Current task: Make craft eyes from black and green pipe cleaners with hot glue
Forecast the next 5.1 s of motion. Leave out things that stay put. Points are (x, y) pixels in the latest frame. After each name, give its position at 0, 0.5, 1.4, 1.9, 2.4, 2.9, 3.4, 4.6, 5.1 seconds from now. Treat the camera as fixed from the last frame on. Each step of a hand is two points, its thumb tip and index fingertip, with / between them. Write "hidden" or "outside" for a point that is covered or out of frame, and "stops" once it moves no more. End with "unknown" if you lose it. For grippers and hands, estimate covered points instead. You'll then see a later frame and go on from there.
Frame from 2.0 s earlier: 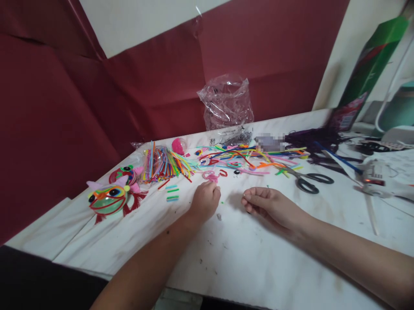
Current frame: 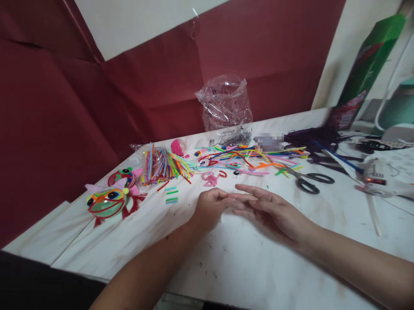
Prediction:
white hot glue gun: (386, 179) (386, 179) (386, 179) (400, 182) outside hidden hidden (311, 224) (312, 225)
left hand: (233, 199)/(231, 203) (223, 191)/(224, 200) (228, 201)/(226, 209) (233, 205)/(231, 213) (230, 204)/(230, 211) (235, 215)/(234, 220) (238, 220)/(235, 225) (248, 225)/(246, 230) (248, 225)/(245, 229)
right hand: (251, 200)/(239, 187) (265, 176)/(260, 169) (370, 140)/(359, 143) (403, 192)/(397, 188) (388, 163)/(370, 169) unknown

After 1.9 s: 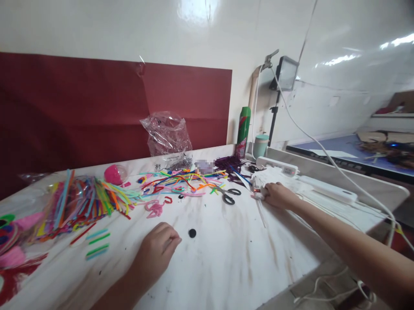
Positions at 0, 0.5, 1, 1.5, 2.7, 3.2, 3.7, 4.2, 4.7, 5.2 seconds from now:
white hot glue gun: (265, 192) (264, 177) hidden hidden (233, 234) stops
left hand: (178, 236)/(176, 245) (175, 236)/(175, 244) (180, 247)/(179, 253) (183, 251)/(181, 258) (192, 253)/(191, 260) stops
right hand: (268, 197)/(266, 195) (258, 182)/(253, 186) unknown

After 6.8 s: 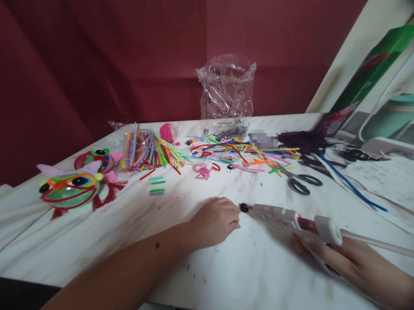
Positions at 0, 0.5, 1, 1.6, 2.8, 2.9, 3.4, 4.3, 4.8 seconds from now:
white hot glue gun: (307, 226) (307, 227) (320, 226) (333, 211) (381, 187) stops
left hand: (241, 224)/(237, 228) (241, 225)/(236, 228) (241, 224)/(236, 227) (238, 220)/(235, 225) (234, 204)/(230, 208) (235, 203)/(232, 210) (230, 197)/(228, 211) (234, 212)/(237, 205) (241, 209)/(244, 208)
right hand: (301, 241)/(295, 241) (303, 241)/(296, 245) (313, 241)/(296, 242) (325, 226)/(302, 221) (349, 174)/(346, 173) (309, 186)/(304, 189) (234, 206)/(232, 211) (253, 201)/(256, 203) (255, 208)/(254, 211)

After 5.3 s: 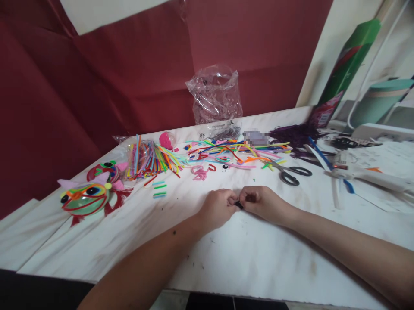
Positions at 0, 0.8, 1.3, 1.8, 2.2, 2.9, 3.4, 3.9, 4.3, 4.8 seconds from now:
black pipe cleaner disc: (238, 204) (237, 196) (237, 196) (237, 196) (235, 193) (240, 195) (245, 188) (251, 178) (248, 187) (237, 189)
left hand: (236, 208)/(238, 203) (236, 201)/(235, 205) (236, 201)/(234, 205) (236, 202)/(235, 205) (235, 198)/(234, 202) (237, 198)/(235, 201) (206, 171)/(209, 180) (184, 160)/(188, 167) (144, 154)/(143, 153) (121, 156)/(123, 159)
right hand: (244, 204)/(244, 206) (243, 199)/(243, 201) (243, 198)/(243, 200) (241, 197)/(243, 198) (243, 194)/(239, 190) (242, 198)/(233, 195) (244, 191)/(239, 189) (250, 181)/(247, 179) (252, 191)/(244, 186) (273, 157)/(269, 155)

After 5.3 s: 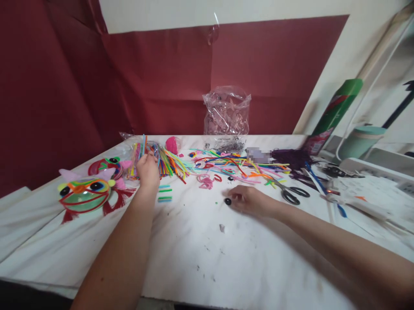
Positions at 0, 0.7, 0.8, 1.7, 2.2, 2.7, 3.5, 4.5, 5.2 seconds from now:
black pipe cleaner disc: (228, 201) (244, 200) (244, 200) (244, 200) (244, 200) (245, 198) (245, 204) (245, 201) (246, 198)
small black plastic eye: (230, 178) (230, 178) (230, 178) (229, 186) (231, 189) (228, 197) hidden hidden hidden
left hand: (152, 153)/(155, 159) (154, 160)/(150, 161) (159, 163)/(155, 164) (225, 183)/(226, 189) (229, 188)/(227, 193) (224, 196)/(225, 200) (239, 203)/(240, 204) stops
right hand: (236, 202)/(228, 197) (250, 176)/(245, 179) (244, 177)/(240, 180) (230, 184)/(227, 184) (245, 185)/(240, 185) (249, 202)/(241, 199) (244, 206)/(246, 207) (244, 206)/(246, 207) (246, 203)/(248, 205)

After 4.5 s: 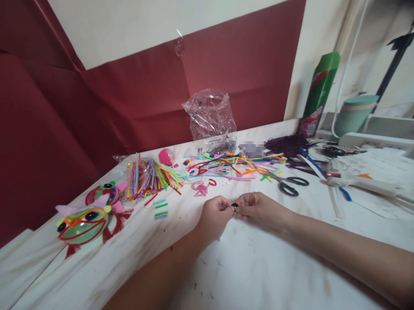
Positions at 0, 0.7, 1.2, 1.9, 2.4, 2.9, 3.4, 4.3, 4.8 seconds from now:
left hand: (232, 209)/(230, 211) (231, 206)/(232, 208) (226, 193)/(234, 207) (230, 199)/(229, 205) (235, 200)/(233, 208) (230, 198)/(232, 206) (231, 207)/(238, 206) (229, 207)/(231, 208) (234, 212)/(234, 214)
right hand: (234, 211)/(238, 212) (236, 208)/(238, 209) (236, 206)/(240, 209) (238, 197)/(244, 205) (244, 208)/(238, 210) (238, 205)/(242, 211) (239, 201)/(241, 211) (242, 207)/(238, 210) (242, 209)/(241, 216)

